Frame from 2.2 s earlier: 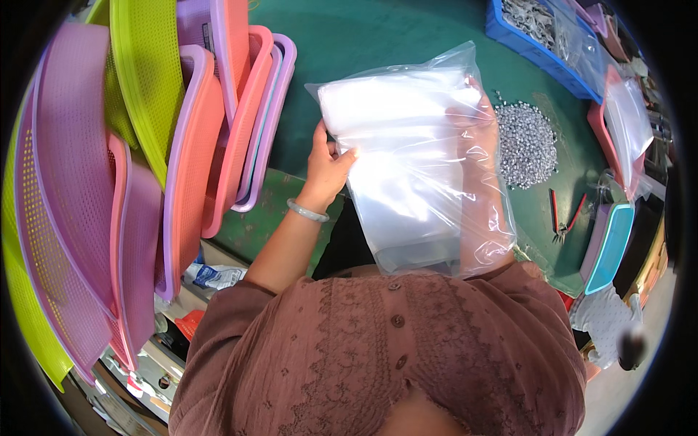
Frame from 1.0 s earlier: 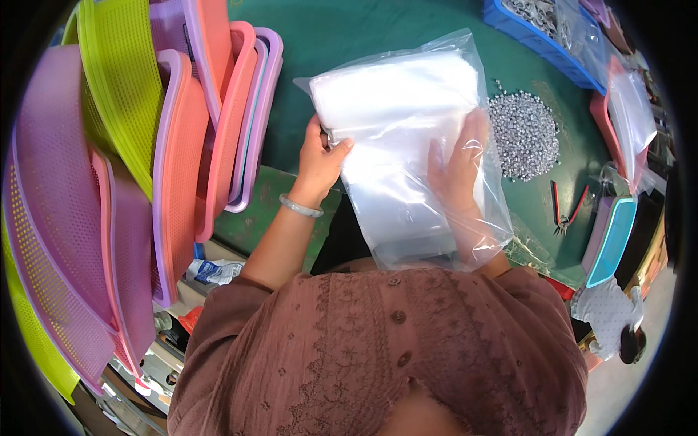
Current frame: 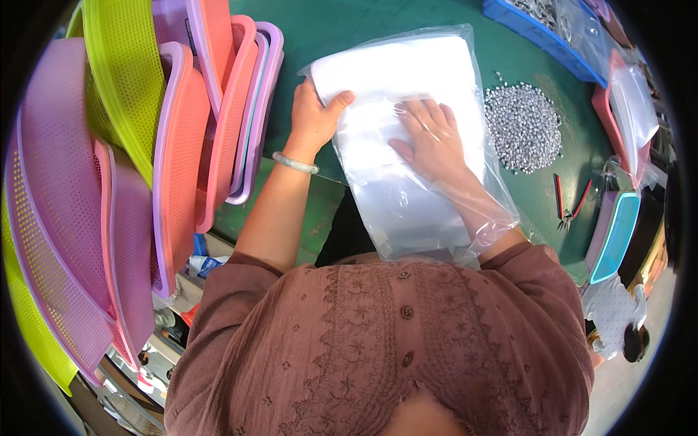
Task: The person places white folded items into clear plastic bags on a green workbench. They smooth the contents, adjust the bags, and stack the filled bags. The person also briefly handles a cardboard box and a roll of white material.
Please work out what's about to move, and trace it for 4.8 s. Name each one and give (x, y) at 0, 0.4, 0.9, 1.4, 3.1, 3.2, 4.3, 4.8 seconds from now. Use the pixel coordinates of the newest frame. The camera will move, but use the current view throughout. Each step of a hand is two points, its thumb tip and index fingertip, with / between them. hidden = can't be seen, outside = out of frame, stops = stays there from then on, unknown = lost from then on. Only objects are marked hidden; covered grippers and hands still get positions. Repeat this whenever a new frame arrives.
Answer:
large clear plastic bag filled with white bags: (406, 142) (408, 138) (405, 136) (403, 138) (413, 133) (413, 135) (403, 112) (408, 110)
left hand: (355, 94)/(338, 80) (337, 87)/(329, 83) (335, 97)/(324, 89) (369, 222)/(370, 220) (438, 217)/(439, 195) (431, 209)/(429, 186) (408, 165)/(401, 140) (401, 133)/(399, 97)
right hand: (398, 142)/(402, 112) (401, 140)/(406, 109) (412, 137)/(419, 108) (435, 156)/(438, 114) (435, 129)/(432, 128) (436, 130)/(433, 129) (426, 77)/(443, 59) (434, 148)/(452, 111)

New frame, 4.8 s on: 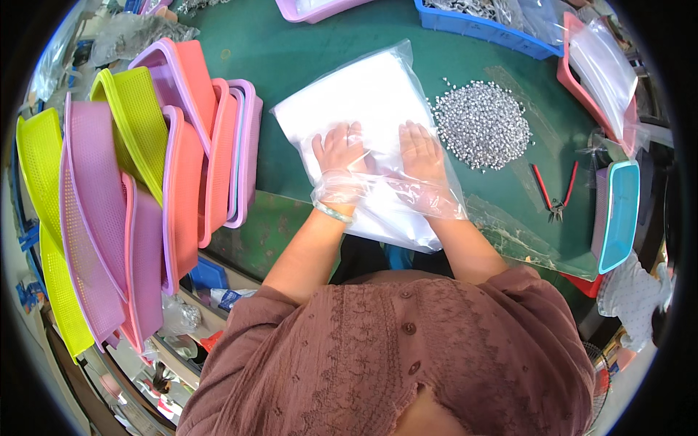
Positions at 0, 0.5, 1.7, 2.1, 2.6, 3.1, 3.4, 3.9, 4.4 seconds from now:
large clear plastic bag filled with white bags: (365, 133) (365, 129) (365, 140) (370, 157) (374, 151) (385, 144) (385, 156) (397, 159) (381, 154)
bundle of translucent white plastic bags: (387, 202) (394, 206) (307, 261) (280, 278) (279, 277) (356, 244) (371, 241) (323, 248) (352, 243)
left hand: (365, 155)/(357, 123) (373, 172)/(376, 160) (275, 277)/(273, 249) (248, 291)/(251, 282) (252, 290)/(251, 283) (335, 246)/(349, 225) (350, 243)/(365, 219) (301, 242)/(304, 239) (326, 235)/(337, 235)
right hand: (396, 163)/(403, 125) (409, 164)/(407, 160) (381, 158)/(367, 134) (369, 148)/(361, 132) (363, 133)/(355, 114) (372, 128)/(366, 123) (385, 153)/(378, 146) (421, 185)/(410, 179) (401, 179)/(398, 176)

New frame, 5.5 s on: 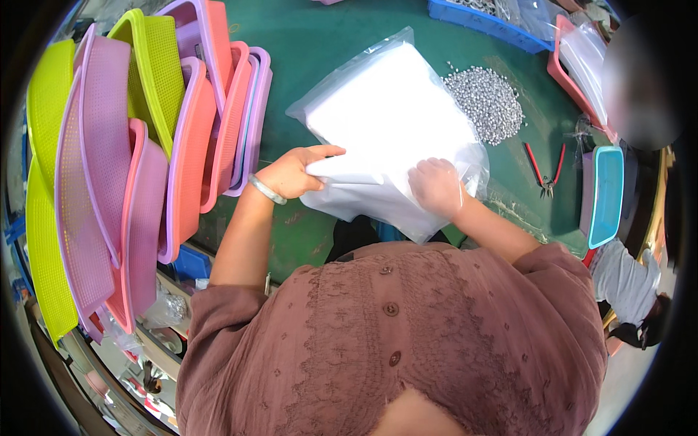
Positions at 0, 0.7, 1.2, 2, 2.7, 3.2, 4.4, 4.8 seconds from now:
large clear plastic bag filled with white bags: (390, 125) (393, 126) (392, 125) (418, 161) (441, 197) (410, 184) stops
bundle of translucent white plastic bags: (354, 187) (350, 194) (335, 199) (319, 203) (349, 127) (546, 176) (509, 201) (529, 201)
left hand: (318, 187)/(343, 153) (308, 205)/(325, 185) (295, 213)/(309, 191) (282, 224)/(298, 202) (277, 183)/(303, 110) (500, 210)/(559, 172) (448, 155)/(454, 136) (516, 155)/(526, 146)
right hand: (422, 185)/(412, 173) (392, 159)/(388, 129) (386, 155)/(382, 123) unknown

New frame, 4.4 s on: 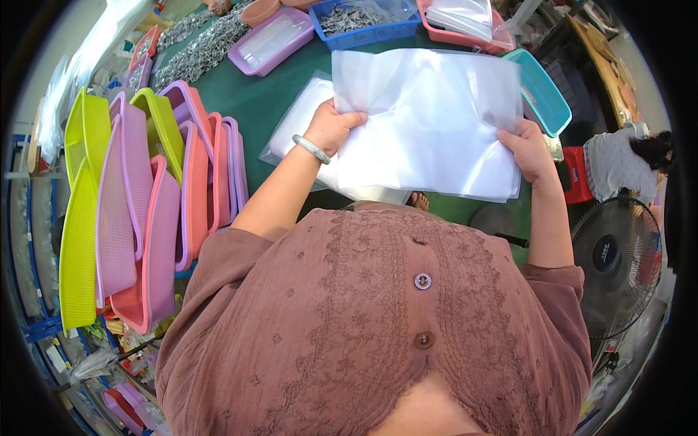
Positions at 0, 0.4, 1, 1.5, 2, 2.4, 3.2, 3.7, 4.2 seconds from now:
bundle of translucent white plastic bags: (428, 122) (441, 112) (462, 111) (456, 120) (477, 210) (434, 193) (426, 178) (420, 179) (422, 172)
left hand: (366, 118)/(367, 107) (392, 80)/(401, 75) (405, 63)/(410, 59) (416, 82)/(420, 83) (434, 204)/(438, 197) (397, 182)/(396, 178) (387, 151)/(362, 129) (367, 156)/(347, 127) (369, 193)/(374, 179)
right hand: (498, 136)/(489, 121) (496, 144)/(489, 125) (514, 131)/(509, 121) (499, 137)/(491, 126) (507, 225)/(501, 214) (459, 202)/(455, 195) (453, 182)/(448, 176) (450, 179)/(443, 177) (445, 184)/(437, 180)

